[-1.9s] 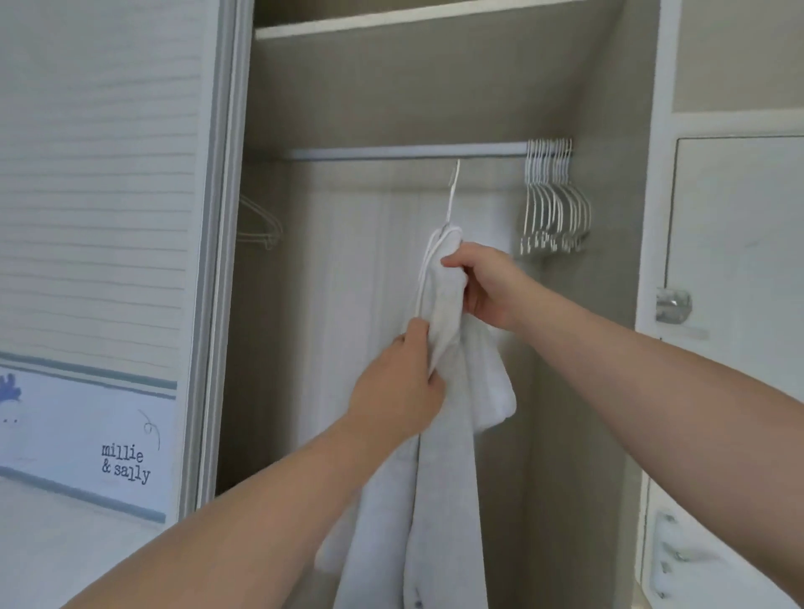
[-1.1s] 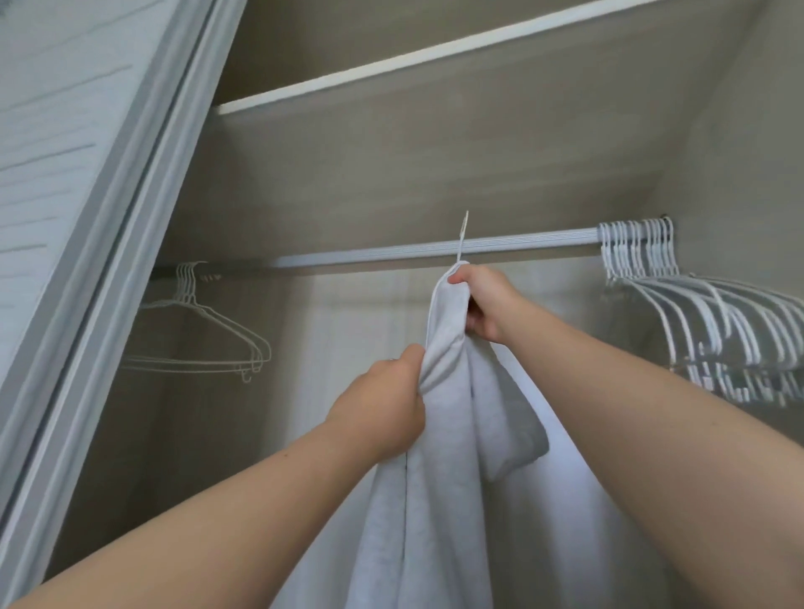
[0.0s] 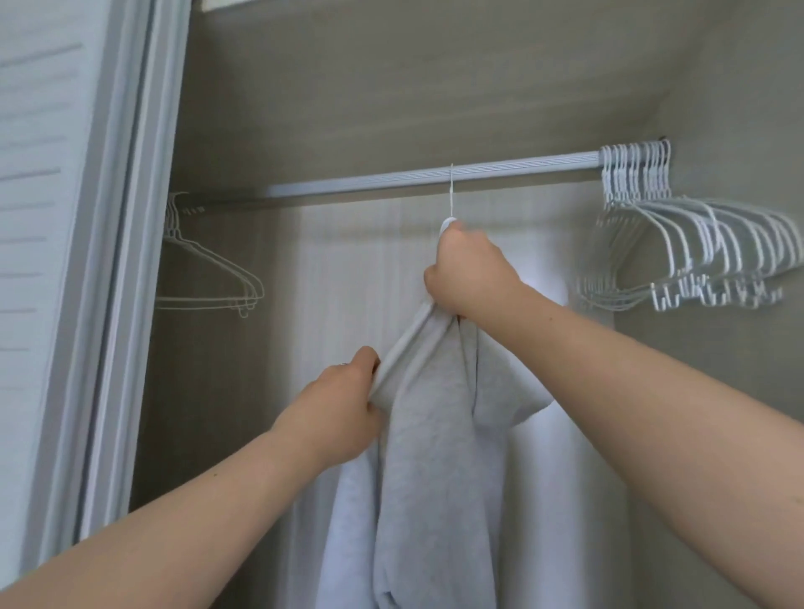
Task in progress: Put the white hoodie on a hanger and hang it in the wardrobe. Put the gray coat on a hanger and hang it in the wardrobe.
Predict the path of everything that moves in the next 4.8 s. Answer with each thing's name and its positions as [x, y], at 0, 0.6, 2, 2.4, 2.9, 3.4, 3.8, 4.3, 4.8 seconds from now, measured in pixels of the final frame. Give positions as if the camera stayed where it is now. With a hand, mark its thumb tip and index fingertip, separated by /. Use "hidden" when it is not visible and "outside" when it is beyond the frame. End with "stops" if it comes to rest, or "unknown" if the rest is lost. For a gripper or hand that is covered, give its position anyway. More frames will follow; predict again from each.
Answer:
white hoodie: [433, 439] [342, 438] [222, 406] [199, 484] [199, 484] hidden hidden hidden hidden
white wire hanger: [451, 221] [358, 231] [220, 241] [211, 233] hidden hidden hidden hidden hidden
left hand: [367, 397]/[371, 380] [285, 390]/[296, 375] [211, 392]/[223, 350] [230, 458]/[230, 363] unknown
right hand: [445, 263]/[445, 252] [366, 277]/[370, 275] [237, 280]/[245, 263] [246, 308]/[263, 265] unknown

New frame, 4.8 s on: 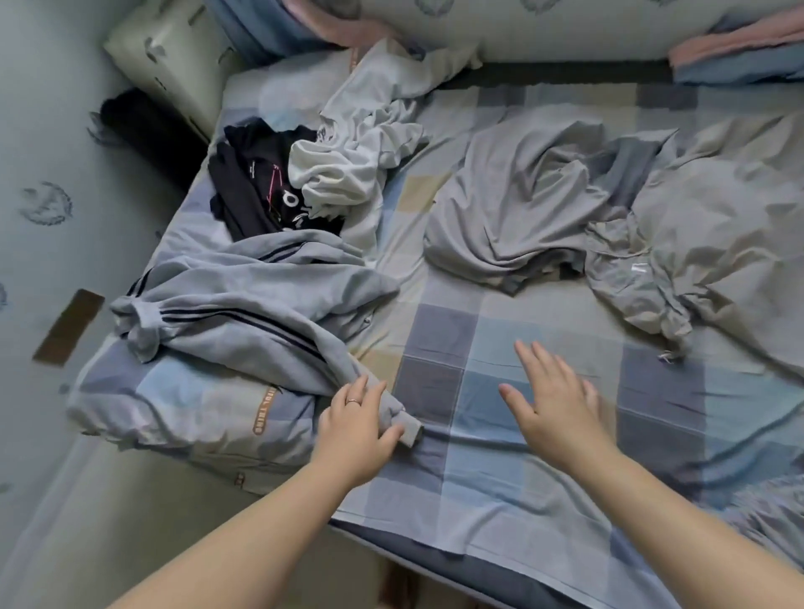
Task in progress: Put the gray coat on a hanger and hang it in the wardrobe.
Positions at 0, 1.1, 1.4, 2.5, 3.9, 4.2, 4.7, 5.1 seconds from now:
gray zip coat with navy stripes: [258, 308] [250, 326] [244, 332] [311, 348] hidden hidden hidden hidden
left hand: [401, 420]/[382, 377] [271, 388]/[271, 381] [270, 399]/[278, 388] [211, 312]/[237, 296] [463, 94]/[492, 62] unknown
right hand: [503, 383]/[518, 341] [327, 323]/[370, 308] [331, 326]/[333, 318] [489, 317]/[491, 312] unknown

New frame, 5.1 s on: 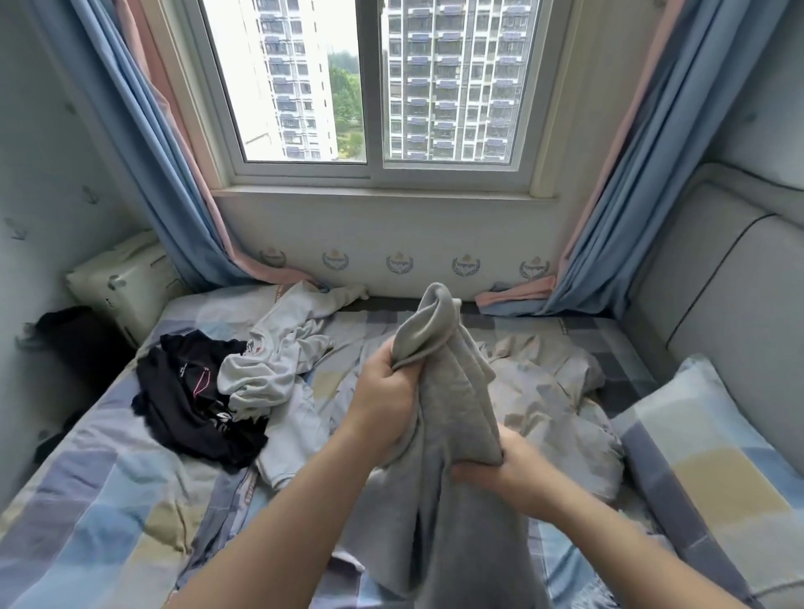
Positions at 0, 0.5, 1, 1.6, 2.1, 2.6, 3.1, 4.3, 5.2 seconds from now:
gray zip coat with navy stripes: [446, 483] [446, 457] [445, 450] [460, 494] [471, 486] [427, 530] [416, 506] [481, 473] hidden
left hand: [422, 350]/[439, 342] [438, 376]/[400, 348] [400, 352]/[409, 370] [428, 388]/[446, 399] [431, 424]/[451, 429] [394, 372]/[412, 378] [373, 347]/[397, 355] [502, 287]/[511, 300] unknown
right hand: [450, 474]/[450, 432] [475, 364]/[473, 377] [463, 392]/[498, 329] [495, 322]/[479, 318] [509, 300]/[498, 308] [435, 522]/[458, 440] [478, 450]/[463, 437] [733, 398]/[726, 401] unknown

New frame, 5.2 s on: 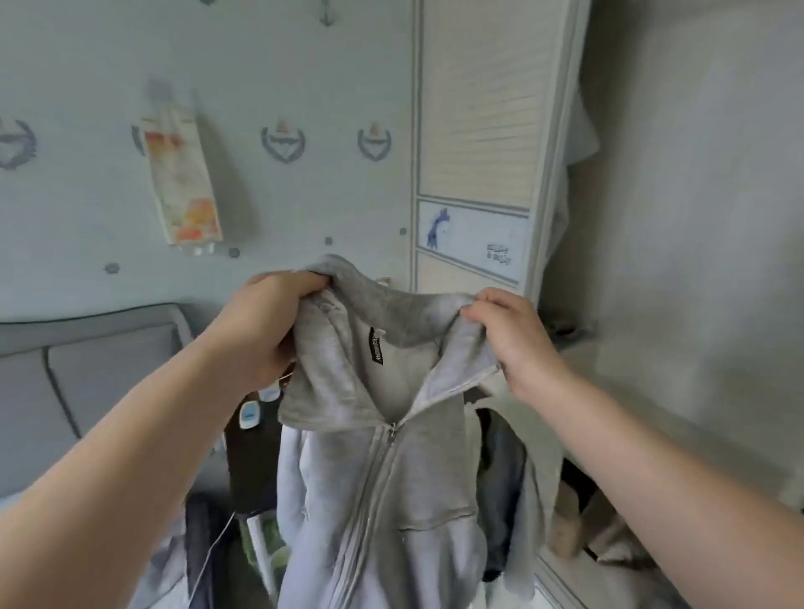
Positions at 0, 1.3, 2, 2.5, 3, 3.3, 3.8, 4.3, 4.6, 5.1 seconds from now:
gray zip coat with navy stripes: [383, 465] [750, 179] [758, 137] [776, 140] [764, 177] [757, 250] [676, 387] [563, 549] [587, 589] outside
white wire hanger: hidden hidden outside outside outside outside outside [802, 549] [798, 594] [782, 605]
left hand: [324, 280]/[332, 282] [799, 6]/[798, 22] [783, 22]/[783, 26] [789, 23]/[791, 28] [792, 51]/outside [759, 104]/[777, 114] [642, 260]/[650, 272] [542, 412]/[532, 428] [572, 453]/[566, 471] [629, 512]/[614, 523]
right hand: [461, 310]/[468, 320] outside outside outside outside outside outside [797, 513]/[782, 521] outside/[767, 562] [765, 568]/[756, 589]

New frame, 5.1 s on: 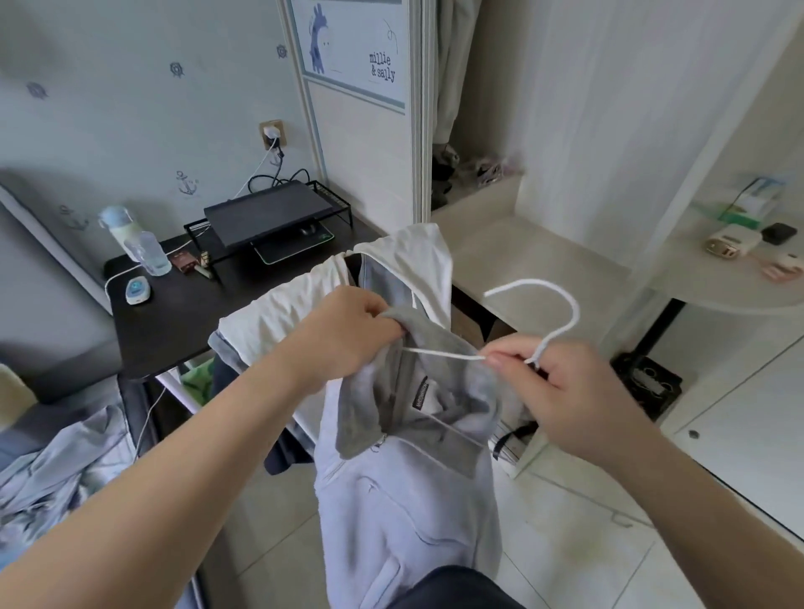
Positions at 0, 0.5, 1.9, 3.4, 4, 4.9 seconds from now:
gray zip coat with navy stripes: [408, 465] [425, 479] [386, 484] [396, 451] [436, 468] [458, 456]
white wire hanger: [496, 383] [484, 403] [394, 344] [347, 370] [434, 345] [497, 350]
left hand: [401, 326]/[390, 338] [468, 357]/[458, 365] [377, 355]/[345, 394] [336, 369]/[302, 403] [422, 351]/[393, 378] [371, 349]/[387, 346]
right hand: [492, 355]/[480, 374] [466, 388]/[459, 404] [433, 446]/[424, 449] [506, 360]/[525, 350] [442, 360]/[456, 350] [475, 340]/[514, 366]

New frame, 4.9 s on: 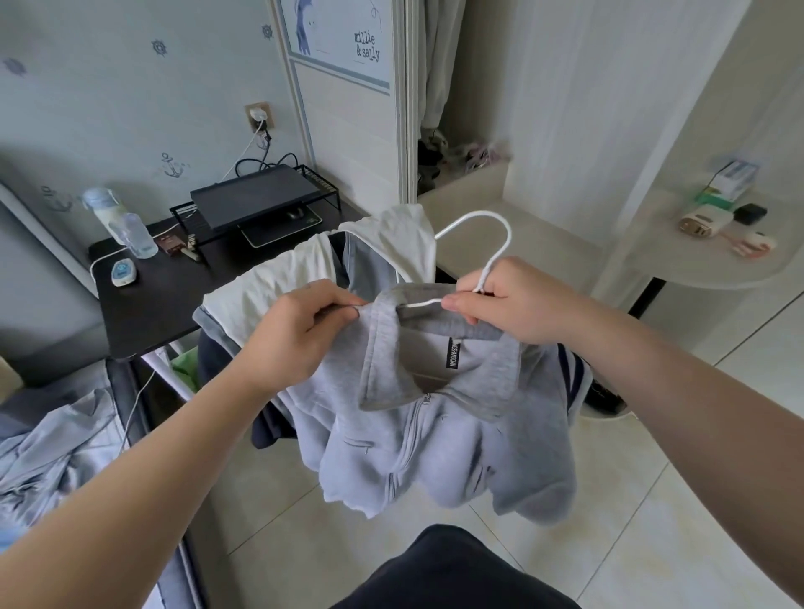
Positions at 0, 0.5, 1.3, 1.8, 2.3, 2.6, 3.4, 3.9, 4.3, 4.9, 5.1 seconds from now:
gray zip coat with navy stripes: [427, 408] [397, 411] [397, 395] [398, 404] [392, 391] [367, 381] [367, 390] [390, 352] [393, 325] [552, 203] [581, 144]
white wire hanger: [465, 308] [472, 298] [464, 271] [442, 280] [402, 268] [354, 248] [336, 255] [345, 226] [395, 168] outside outside
left hand: [346, 310]/[361, 307] [361, 312]/[368, 295] [296, 287]/[280, 310] [323, 314]/[318, 313] [328, 287]/[321, 306] [277, 259]/[258, 286] [277, 279]/[257, 302] [294, 249]/[275, 275] [330, 177]/[309, 204] [535, 21]/[515, 48] outside
right hand: [444, 298]/[481, 323] [456, 287]/[478, 314] [449, 257]/[477, 285] [427, 272]/[456, 298] [423, 265]/[424, 251] [491, 310]/[498, 325] [471, 278]/[470, 283] [489, 235]/[487, 247] [524, 227]/[509, 231] [708, 79]/[669, 61] [713, 14]/outside

